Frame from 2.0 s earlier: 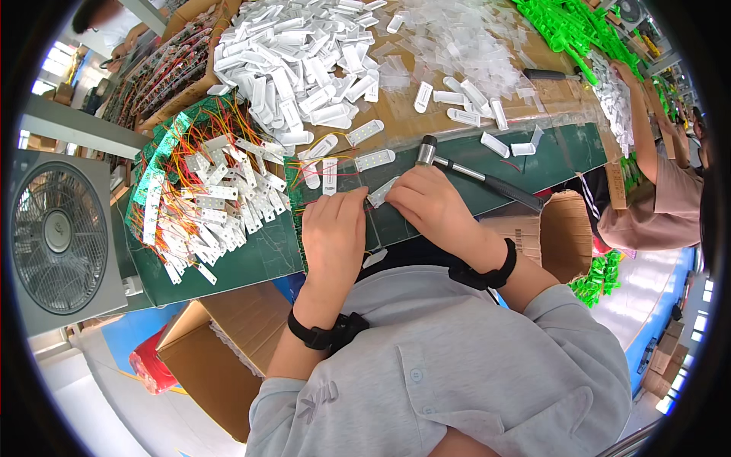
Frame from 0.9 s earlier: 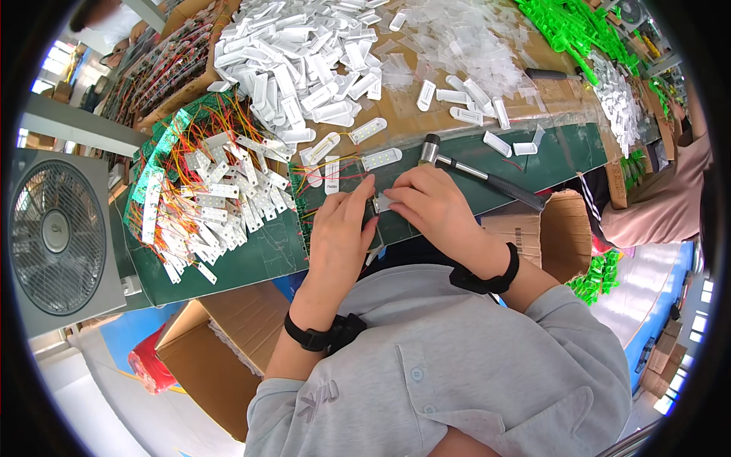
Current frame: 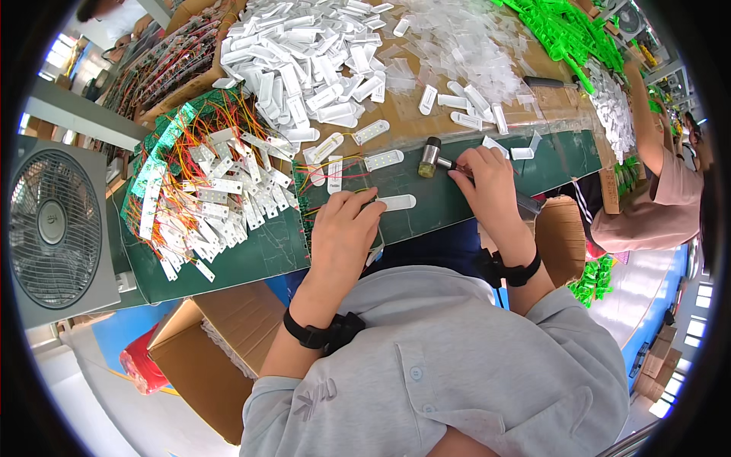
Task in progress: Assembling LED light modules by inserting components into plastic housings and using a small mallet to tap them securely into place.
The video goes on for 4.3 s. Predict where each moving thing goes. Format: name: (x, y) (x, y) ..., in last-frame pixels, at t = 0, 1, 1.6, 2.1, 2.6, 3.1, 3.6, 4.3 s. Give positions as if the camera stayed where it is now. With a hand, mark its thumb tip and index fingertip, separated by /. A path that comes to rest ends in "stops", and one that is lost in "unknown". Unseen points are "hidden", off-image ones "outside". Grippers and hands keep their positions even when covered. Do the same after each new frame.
small mallet with black handle: (471, 171) (442, 219) (470, 172) stops
white LED module housing: (395, 202) (400, 202) (402, 217) (394, 244) (371, 247) stops
white LED module housing: (384, 160) (384, 160) (384, 160) (384, 160) (384, 160) (374, 193) (378, 190) (380, 193)
clear plastic cover: hidden hidden hidden (508, 96) (382, 177) (377, 220) (378, 208) (379, 191)
left hand: (375, 220)/(381, 206) (374, 222)/(365, 179) (386, 229)/(380, 219) (386, 229)/(373, 231) (362, 206)/(362, 184) (355, 203)/(360, 190) (358, 208)/(367, 193) (356, 210)/(366, 185)
right hand: (452, 174)/(460, 164) (418, 214)/(415, 194) (498, 102)/(500, 92) (501, 105)/(505, 83) (401, 183)/(399, 171) (392, 223)/(391, 213) unknown

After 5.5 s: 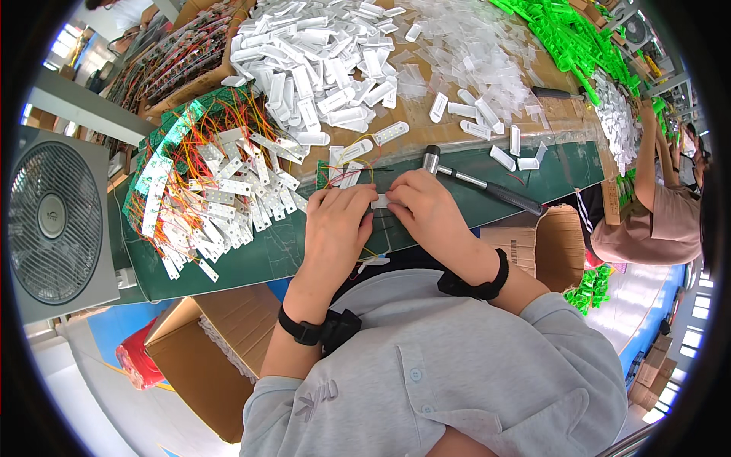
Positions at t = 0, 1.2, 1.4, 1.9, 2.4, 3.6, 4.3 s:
small mallet with black handle: (477, 183) (459, 200) (475, 178) stops
white LED module housing: (380, 201) (389, 199) (389, 199) (390, 201) (388, 204) (392, 224) (392, 224)
white LED module housing: (389, 134) (389, 134) (389, 134) (389, 134) (389, 134) (408, 148) (405, 144)
clear plastic cover: (380, 201) (390, 199) (390, 199) (390, 200) (388, 204) (392, 224) (392, 224)
clear plastic cover: hidden hidden hidden hidden (408, 147) (393, 158) (397, 155)
left hand: (368, 216)/(374, 198) (367, 216)/(372, 187) (366, 217)/(375, 196) (368, 218)/(376, 198) (370, 219)/(375, 200) (374, 175)/(376, 157) (376, 178)/(381, 161)
right hand: (393, 209)/(391, 199) (421, 185)/(415, 161) (474, 125)/(474, 122) (511, 122)/(515, 113) (426, 150)/(417, 130) (403, 169)/(402, 152) (401, 164)/(414, 144)

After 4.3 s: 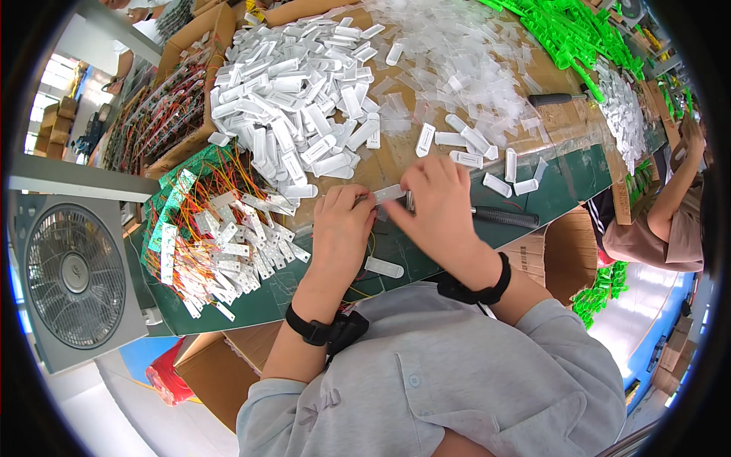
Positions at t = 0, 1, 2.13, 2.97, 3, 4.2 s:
small mallet with black handle: (475, 211) (475, 211) (463, 207) (446, 219) (447, 220) (464, 179)
right hand: (392, 202)/(404, 181) (402, 190)/(395, 178) (460, 215)/(456, 201) (441, 208)/(436, 186) (439, 209)/(434, 187) (453, 183)/(449, 164)

